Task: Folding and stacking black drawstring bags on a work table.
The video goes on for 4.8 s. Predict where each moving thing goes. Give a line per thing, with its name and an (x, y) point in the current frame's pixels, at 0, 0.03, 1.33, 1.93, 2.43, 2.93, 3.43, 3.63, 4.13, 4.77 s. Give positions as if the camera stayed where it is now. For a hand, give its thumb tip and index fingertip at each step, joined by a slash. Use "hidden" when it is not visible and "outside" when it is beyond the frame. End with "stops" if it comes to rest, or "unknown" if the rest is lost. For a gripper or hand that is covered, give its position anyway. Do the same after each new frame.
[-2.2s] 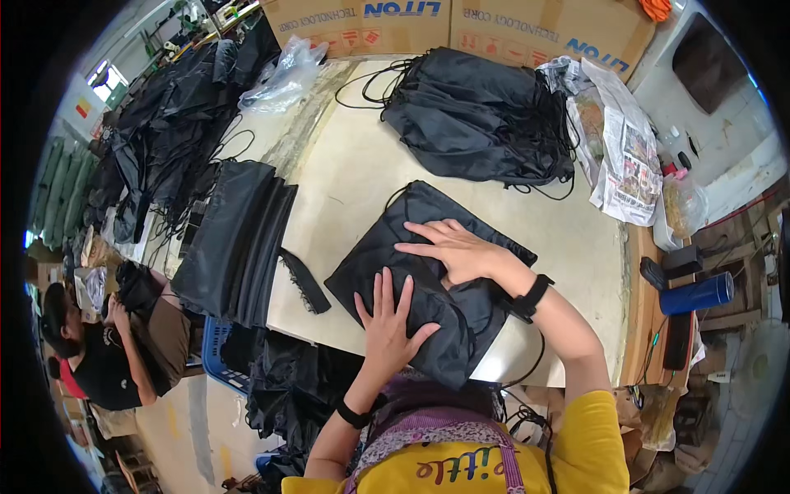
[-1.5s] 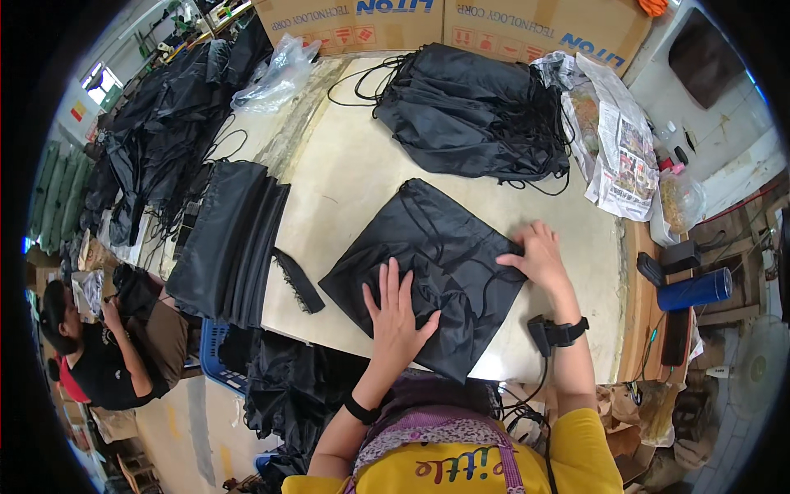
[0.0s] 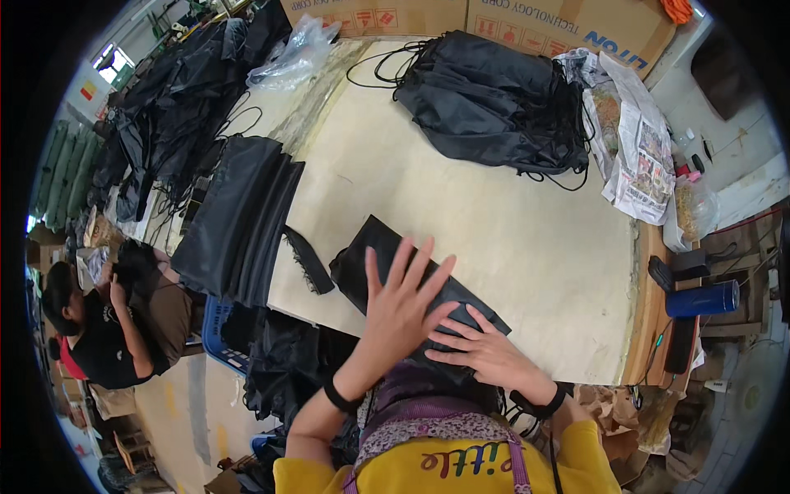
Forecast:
black drawstring bag: (417, 296) (417, 297) (301, 247) (314, 241) (319, 243) (318, 237) stops
black drawstring bag: hidden hidden hidden hidden hidden hidden (495, 75) (486, 69) (507, 26) (486, 244)
frayed black fabric strip: (309, 261) (309, 261) (309, 261) (309, 261) (349, 240) (361, 244) (371, 247) stops
left hand: (427, 297)/(425, 261) (432, 300)/(422, 253) (269, 303)/(264, 285) (281, 295)/(276, 275) (284, 298)/(278, 278) (298, 280)/(280, 252) unknown
right hand: (475, 365)/(429, 355) (475, 366)/(428, 356) (326, 268)/(338, 252) (370, 257)/(373, 246) (390, 230)/(389, 214) (311, 222)/(309, 193) (484, 79)/(488, 77) (510, 56)/(511, 58) (544, 31)/(541, 22) (495, 368)/(490, 342)

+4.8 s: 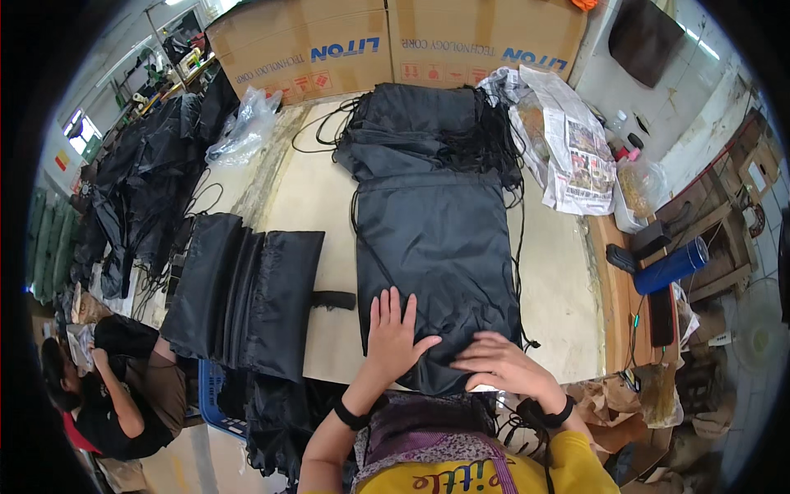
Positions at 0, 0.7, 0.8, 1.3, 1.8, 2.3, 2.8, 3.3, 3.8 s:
black drawstring bag: (436, 278) (436, 297) (435, 299) (433, 308) (438, 317) (435, 314) (426, 297) (419, 302) (414, 301)
left hand: (436, 338)/(411, 297) (436, 376)/(435, 333) (436, 377)/(434, 333) (419, 316)/(403, 276) (357, 385)/(376, 362) (357, 373)/(361, 363) (348, 327)/(343, 334) (417, 338)/(387, 297) unknown
right hand: (469, 389)/(458, 366) (539, 286)/(541, 267) (550, 267)/(556, 248) (460, 341)/(453, 311) (521, 379)/(508, 368) (501, 322)/(481, 304) (487, 332)/(496, 341) (488, 341)/(486, 322) (438, 313)/(378, 286)

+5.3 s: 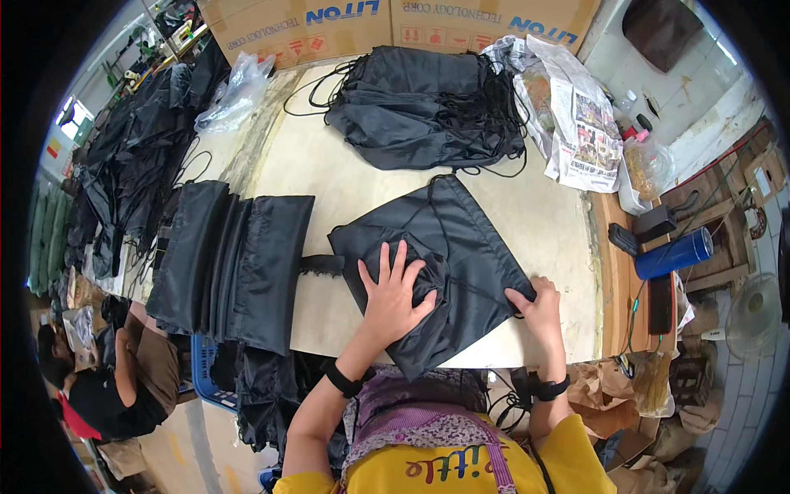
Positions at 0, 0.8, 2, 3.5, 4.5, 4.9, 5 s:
black drawstring bag: (432, 269) (398, 284) (395, 290) (263, 260) stops
black drawstring bag: hidden hidden hidden hidden (413, 84) (423, 96) (442, 159)
left hand: (436, 300)/(423, 261) (414, 306)/(402, 271) (419, 285)/(403, 239) (298, 290)/(277, 264) (295, 317)/(272, 287) (341, 314)/(326, 277) (358, 298)/(356, 263)
right hand: (507, 292)/(524, 283) (451, 354)/(401, 333) (425, 369)/(396, 338) (270, 231)/(268, 201) (404, 83)/(416, 77) (462, 164)/(450, 156) (469, 270)/(457, 256)

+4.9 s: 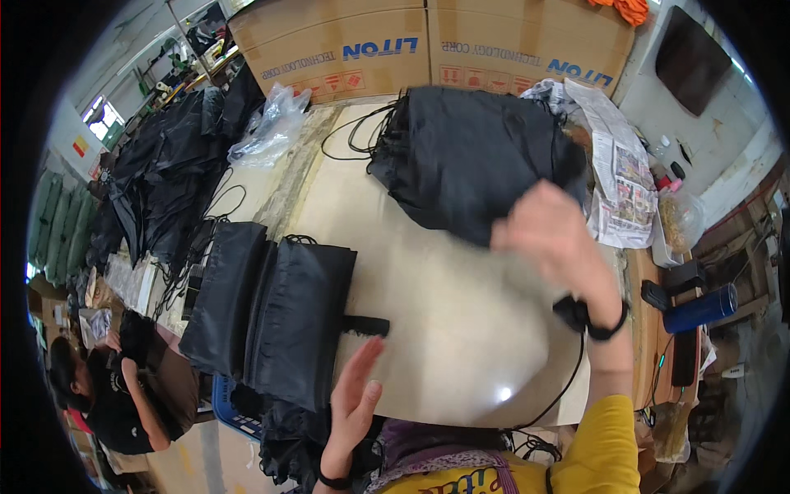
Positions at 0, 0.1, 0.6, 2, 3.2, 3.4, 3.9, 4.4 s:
black drawstring bag: (481, 167) (497, 235) (521, 314) (510, 345) (503, 343) stops
left hand: (385, 378)/(370, 340) (404, 364)/(401, 326) (472, 351)/(473, 315) (422, 388)/(448, 364) (420, 323)/(415, 307) (490, 369)/(496, 341) (510, 354)/(517, 310) (405, 386)/(433, 371)
right hand: (518, 244)/(508, 235) (516, 347)/(506, 335) (489, 427)/(487, 416) (564, 414)/(549, 394) (553, 412)/(534, 397) (553, 411)/(533, 396) (552, 413)/(533, 397) (552, 397)/(549, 386)

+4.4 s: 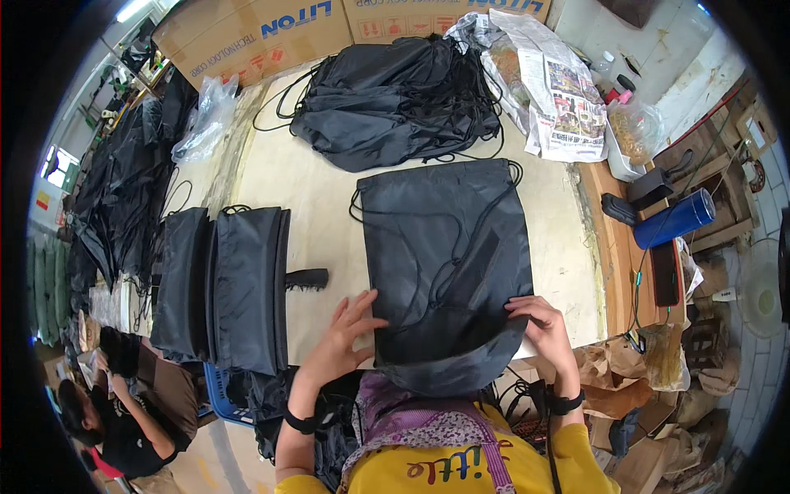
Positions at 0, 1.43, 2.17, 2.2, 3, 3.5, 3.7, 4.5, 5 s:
black drawstring bag: (447, 272) (397, 283) (433, 269) (433, 269) (448, 274) (420, 304) (421, 308) (419, 312) (419, 327)
left hand: (359, 337)/(382, 316) (423, 337)/(411, 293) (440, 304)/(410, 258) (440, 304)/(412, 258) (475, 326)/(443, 274) (441, 317)/(429, 285) (437, 324)/(426, 292) (446, 316)/(423, 268) (439, 334)/(414, 266)
right hand: (519, 327)/(513, 316) (408, 267)/(359, 266) (483, 284)/(483, 254) (495, 274)/(501, 244) (539, 247)/(516, 240) (497, 366)/(451, 370) (500, 368)/(454, 374) (495, 371)/(452, 377) (430, 297)/(422, 284)

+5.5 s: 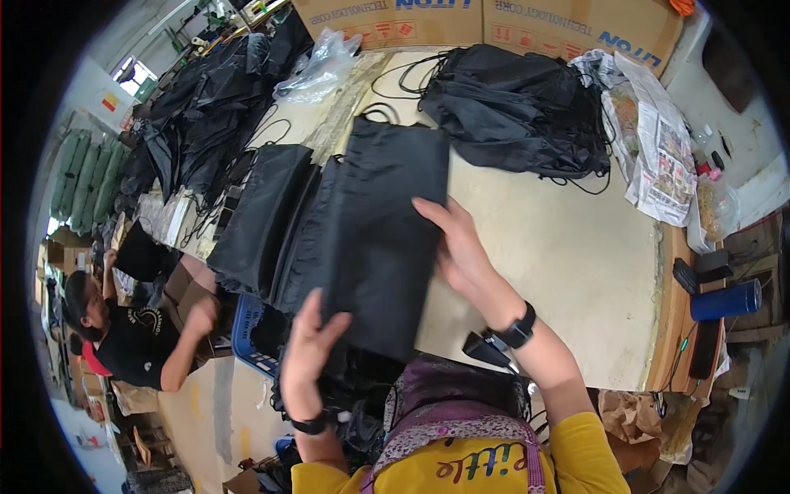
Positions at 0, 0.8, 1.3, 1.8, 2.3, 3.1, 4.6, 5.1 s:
black drawstring bag: (385, 241) (342, 238) (331, 239) stops
black drawstring bag: hidden hidden (516, 82) (508, 84) (588, 57) (530, 236) (516, 298) (519, 297)
left hand: (352, 321)/(339, 285) (361, 263)/(345, 230) (343, 268)/(326, 230) (369, 310)/(352, 275) (429, 295)/(420, 250) (464, 307)/(470, 280) (474, 318)/(464, 278) (505, 337)/(519, 307)
right hand: (418, 204)/(412, 194) (346, 196)/(349, 172) (493, 86)/(487, 83) (478, 103)/(470, 94) (666, 92)/(675, 89) (549, 165)/(542, 130) (538, 333)/(552, 308) (542, 333)/(557, 295)

